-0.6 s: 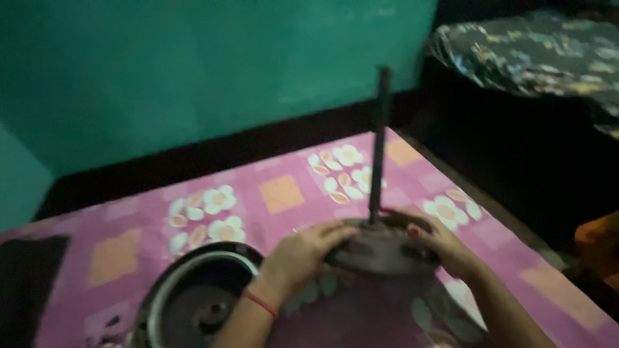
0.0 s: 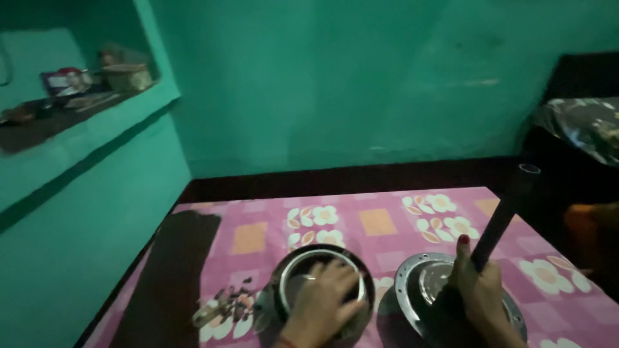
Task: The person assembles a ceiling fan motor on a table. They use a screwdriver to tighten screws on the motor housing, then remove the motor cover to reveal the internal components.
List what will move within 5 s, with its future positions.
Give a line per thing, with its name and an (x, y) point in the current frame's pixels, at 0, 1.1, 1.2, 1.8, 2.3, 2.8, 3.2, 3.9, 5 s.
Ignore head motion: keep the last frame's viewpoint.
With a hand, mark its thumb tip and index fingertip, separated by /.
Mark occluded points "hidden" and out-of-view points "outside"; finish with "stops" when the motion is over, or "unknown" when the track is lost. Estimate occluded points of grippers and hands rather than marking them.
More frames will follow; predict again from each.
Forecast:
round motor cover with stator and long shaft: (457, 302) (300, 278) (300, 280) (333, 269) (421, 299) (461, 287) (468, 267) (481, 253) (473, 246)
left hand: (363, 302)/(358, 269) (247, 277)/(252, 265) (255, 276)/(253, 262) (308, 324)/(287, 257) (412, 324)/(380, 264) (458, 267)/(415, 233) (478, 232)/(430, 214) (425, 223)/(426, 222) (410, 235)/(422, 226)
right hand: (465, 238)/(462, 272) (297, 227)/(303, 252) (298, 229)/(303, 254) (372, 202)/(365, 231) (459, 219)/(457, 248) (471, 222)/(474, 241) (470, 242)/(454, 250) (495, 247)/(461, 249) (536, 244)/(501, 233)

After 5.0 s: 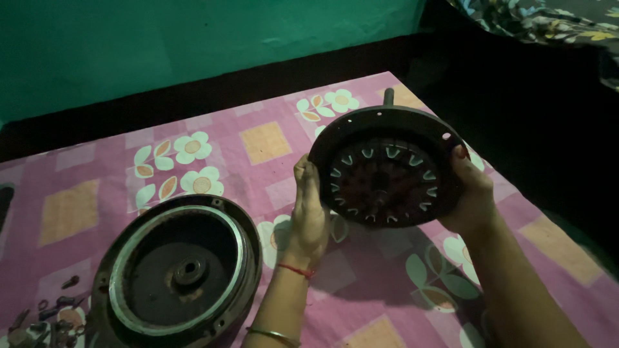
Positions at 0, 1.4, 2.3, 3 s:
round motor cover with stator and long shaft: (387, 169) (397, 159) (380, 166) (380, 166)
left hand: (306, 166)/(322, 148) (323, 177)/(320, 153) (316, 248)/(316, 241) outside
right hand: (461, 149)/(419, 139) (484, 158)/(429, 136) (339, 223)/(365, 176) (196, 322)/(178, 256)

